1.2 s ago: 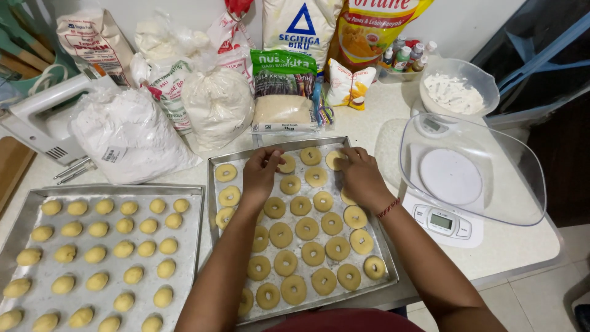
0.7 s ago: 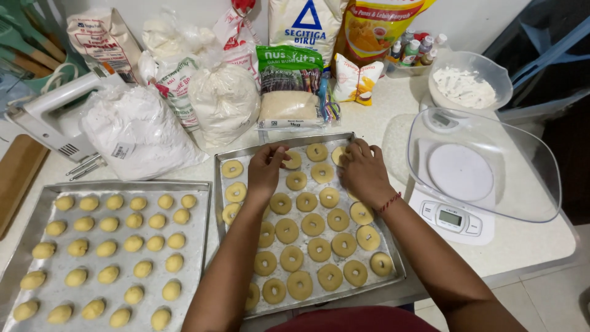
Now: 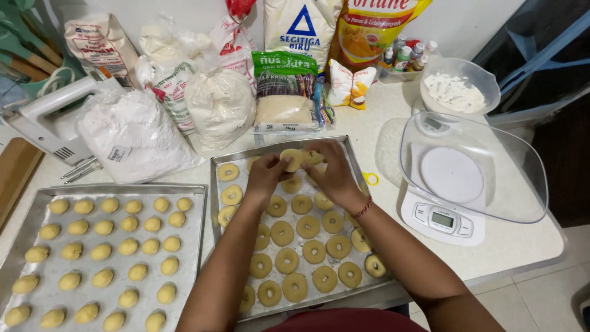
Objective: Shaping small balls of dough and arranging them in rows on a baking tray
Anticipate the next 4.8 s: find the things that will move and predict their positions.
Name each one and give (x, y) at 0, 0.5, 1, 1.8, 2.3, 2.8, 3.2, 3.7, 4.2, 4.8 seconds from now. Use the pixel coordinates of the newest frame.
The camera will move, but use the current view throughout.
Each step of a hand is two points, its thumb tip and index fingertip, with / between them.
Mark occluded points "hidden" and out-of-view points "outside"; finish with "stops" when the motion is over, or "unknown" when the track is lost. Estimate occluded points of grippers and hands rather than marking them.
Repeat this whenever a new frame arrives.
left hand: (289, 156)/(291, 158) (298, 163)/(294, 165) (297, 163)/(297, 164) (294, 163)/(292, 163) (298, 167)/(297, 167) (295, 162)/(291, 163) (298, 163)/(290, 153) (296, 166)/(289, 151) (295, 162)/(294, 162) (298, 168)/(289, 152)
right hand: (303, 165)/(307, 148) (298, 165)/(303, 166) (298, 161)/(299, 163) (296, 170)/(297, 173) (300, 162)/(300, 164) (295, 167)/(296, 165) (297, 166)/(297, 164) (299, 162)/(299, 161) (299, 167)/(299, 165) (299, 164)/(300, 160)

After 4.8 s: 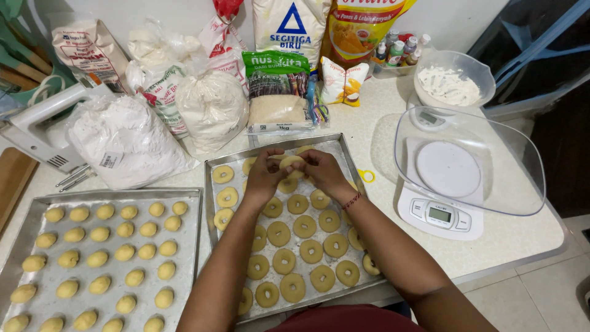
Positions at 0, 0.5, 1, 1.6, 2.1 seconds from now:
ring-shaped piece of dough: (292, 166) (313, 151) (325, 154) (328, 158) (328, 158)
left hand: (292, 169)/(283, 153) (282, 157)/(277, 151) (278, 155)/(275, 150) (276, 153)/(275, 149) (151, 182)/(143, 162)
right hand: (293, 165)/(294, 161) (318, 148)/(314, 143) (333, 156)/(332, 150) (335, 161)/(334, 162) (364, 193)/(367, 183)

